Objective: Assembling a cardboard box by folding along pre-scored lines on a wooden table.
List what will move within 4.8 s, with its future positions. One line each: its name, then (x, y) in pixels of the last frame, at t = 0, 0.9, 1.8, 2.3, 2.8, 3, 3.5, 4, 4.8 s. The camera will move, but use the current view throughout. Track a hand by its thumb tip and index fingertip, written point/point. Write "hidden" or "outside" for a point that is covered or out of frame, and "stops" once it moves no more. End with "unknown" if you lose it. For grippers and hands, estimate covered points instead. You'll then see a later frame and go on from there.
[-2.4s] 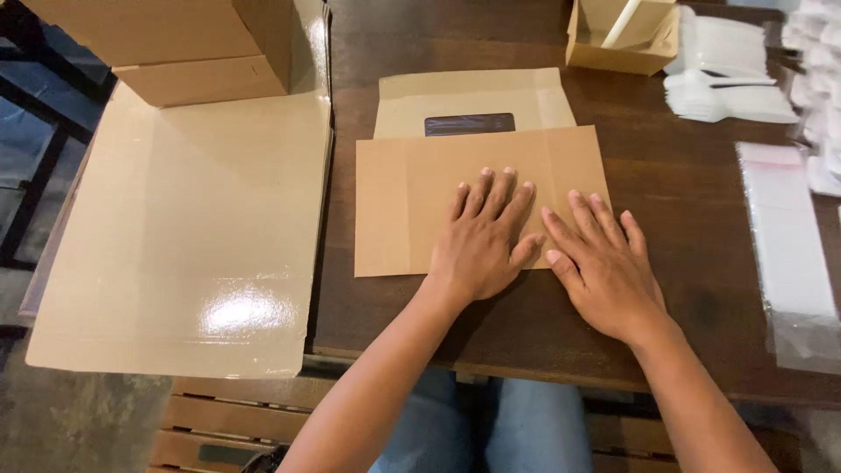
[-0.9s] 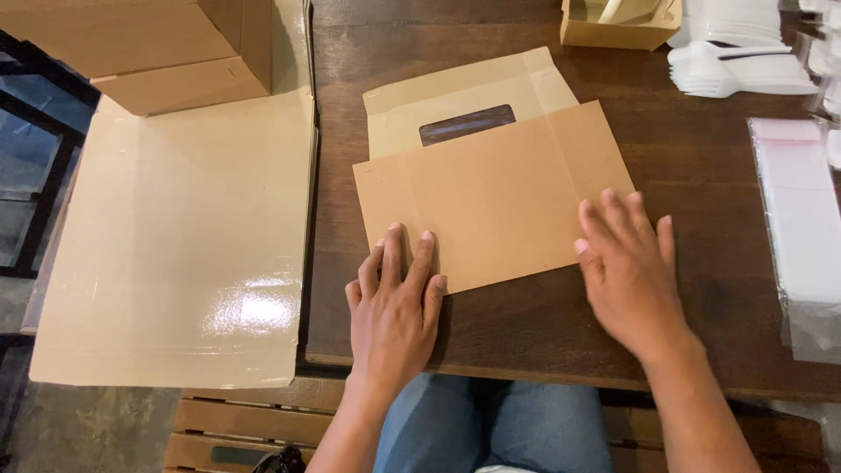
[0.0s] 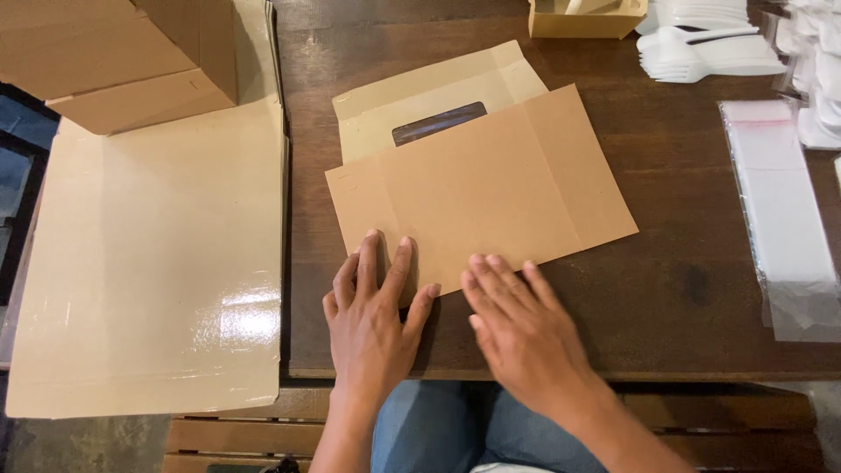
left hand: (433, 289)/(407, 244) (561, 298)/(560, 241) (440, 302)/(440, 266) (412, 285)/(426, 264) (414, 285)/(426, 265) (424, 288)/(426, 264) (425, 290)/(427, 263) (414, 285)/(429, 264) (418, 289)/(427, 264)
right hand: (471, 319)/(461, 273) (585, 281)/(573, 241) (578, 281)/(574, 244) (494, 307)/(493, 271) (424, 323)/(422, 294) (462, 314)/(450, 283) (598, 266)/(592, 236) (544, 288)/(543, 250) (441, 324)/(431, 287)

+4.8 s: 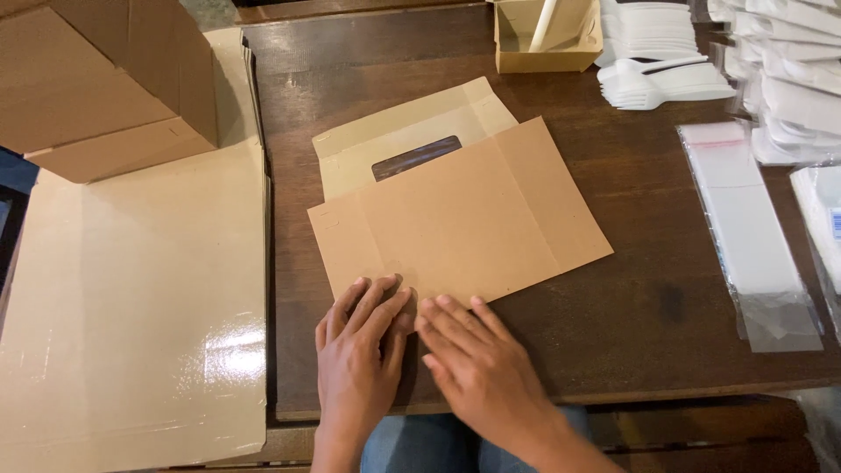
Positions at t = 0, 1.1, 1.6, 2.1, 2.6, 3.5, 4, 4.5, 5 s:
left hand: (402, 320)/(409, 296) (399, 317)/(411, 296) (389, 320)/(407, 295) (401, 321)/(404, 296) (411, 323)/(410, 301) (383, 329)/(405, 297) (402, 320)/(406, 297) (415, 321)/(395, 282) (416, 320)/(397, 280)
right hand: (426, 355)/(415, 318) (534, 308)/(528, 269) (411, 355)/(406, 326) (431, 350)/(415, 317) (551, 296)/(544, 260) (468, 342)/(462, 308) (425, 355)/(409, 326) (548, 306)/(539, 276) (471, 322)/(466, 296)

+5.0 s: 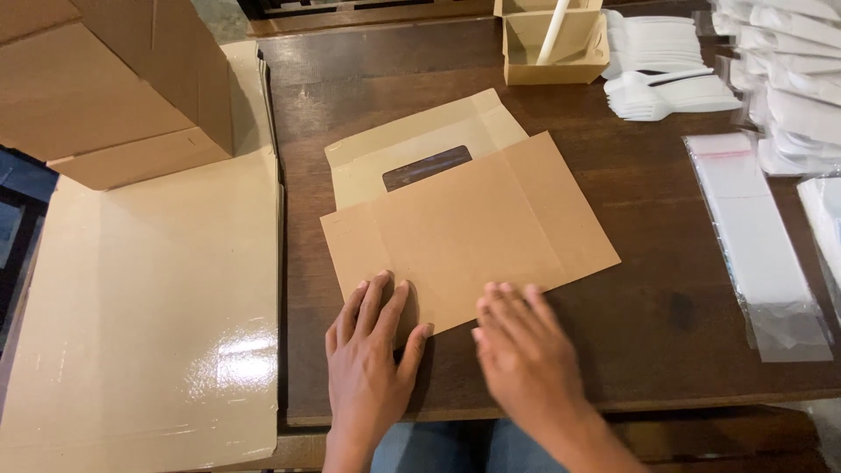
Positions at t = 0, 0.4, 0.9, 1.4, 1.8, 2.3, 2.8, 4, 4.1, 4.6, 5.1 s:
left hand: (425, 327)/(405, 288) (403, 324)/(407, 289) (423, 326)/(407, 292) (457, 236)/(435, 192) (463, 232)/(437, 186) (465, 232)/(436, 187) (452, 232)/(414, 188) (386, 255)/(354, 219) (383, 257)/(354, 220) (387, 259)/(356, 220) (451, 288)/(420, 239)
right hand: (478, 329)/(473, 303) (418, 355)/(412, 326) (543, 314)/(528, 291) (553, 310)/(540, 282) (495, 248)/(489, 207) (459, 193)/(473, 153) (499, 185)/(510, 147) (424, 354)/(448, 269) (391, 384)/(411, 292) (449, 371)/(462, 293) (553, 333)/(566, 264)

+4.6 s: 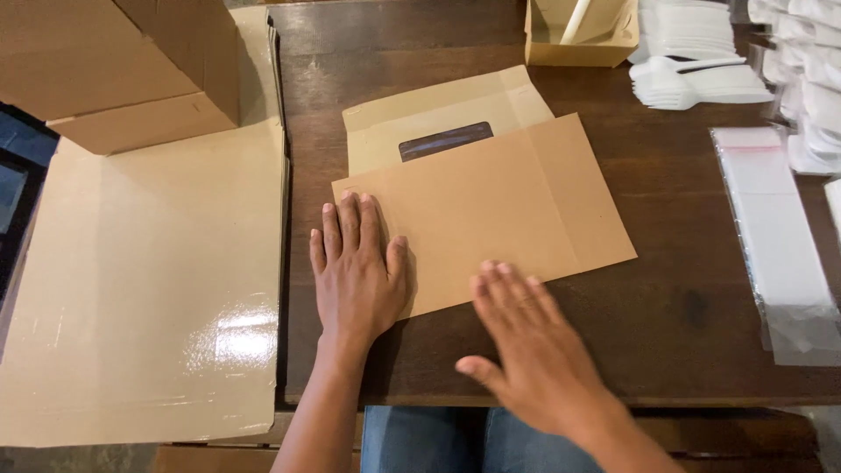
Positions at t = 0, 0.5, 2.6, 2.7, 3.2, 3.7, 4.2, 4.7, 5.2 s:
left hand: (397, 239)/(366, 198) (461, 273)/(432, 221) (389, 309)/(425, 265) (407, 301)/(425, 266) (455, 298)/(434, 263) (556, 271)/(528, 213) (584, 266)/(537, 206) (517, 292)/(489, 227) (406, 314)/(393, 269)
right hand: (455, 358)/(474, 279) (565, 324)/(583, 254) (469, 470)/(472, 441) (492, 429)/(492, 403) (573, 295)/(565, 265) (591, 290)/(569, 267) (611, 289)/(587, 251) (594, 286)/(579, 254) (580, 291)/(570, 262)

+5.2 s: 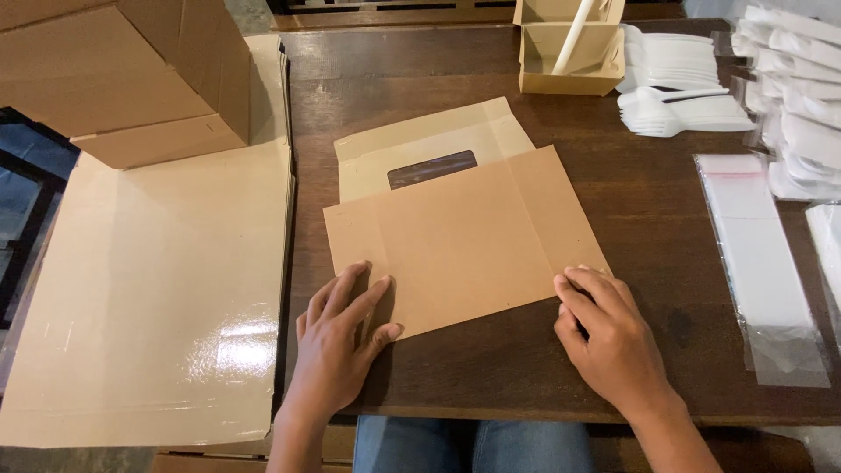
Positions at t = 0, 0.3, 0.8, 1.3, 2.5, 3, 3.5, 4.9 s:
brown cardboard box blank with window: (464, 222) (461, 225) (460, 228) (462, 225) (584, 342) (622, 363) (602, 306) (440, 273)
left hand: (399, 325)/(388, 282) (391, 324)/(391, 287) (362, 327)/(387, 287) (377, 315)/(385, 285) outside/(662, 471) outside (452, 272)/(436, 217) (413, 439)/(396, 392)
right hand: (567, 307)/(557, 279) (507, 334)/(496, 309) (399, 359)/(386, 340) (554, 321)/(543, 298) unknown

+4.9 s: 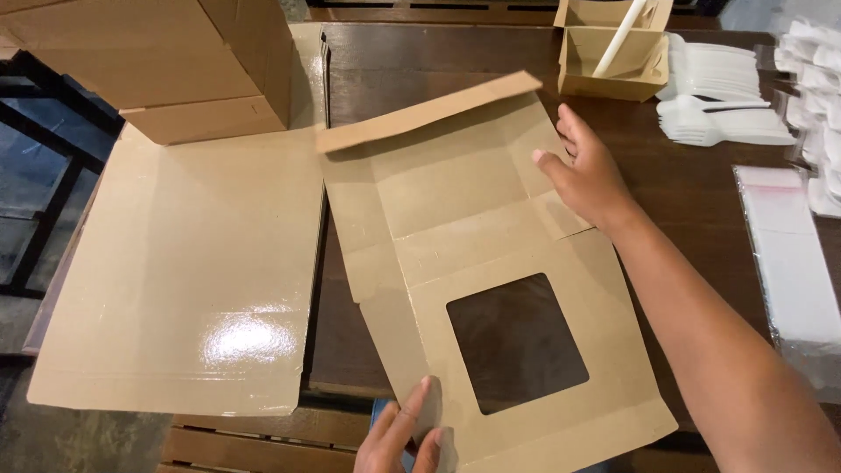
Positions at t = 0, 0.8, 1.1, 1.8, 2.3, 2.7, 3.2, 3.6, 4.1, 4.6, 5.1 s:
brown cardboard box blank with window: (476, 263) (474, 207) (470, 185) stops
left hand: (440, 424)/(424, 377) (407, 323)/(396, 280) (404, 300)/(380, 263) (455, 324)/(445, 326) (448, 307)/(430, 306) (452, 301)/(434, 286) (437, 303)/(418, 278) (465, 326)/(492, 305) (514, 353)/(523, 298) (515, 349)/(514, 298) (484, 356)/(482, 306)
right hand: (540, 153)/(564, 108) (601, 366)/(593, 295) (572, 345)/(562, 289) (579, 312)/(565, 298) (574, 290)/(582, 291) (564, 284)/(577, 272) (563, 286)/(569, 265) (563, 287)/(565, 272) (567, 291)/(561, 282) (527, 326)/(521, 307) (523, 329)/(512, 307)

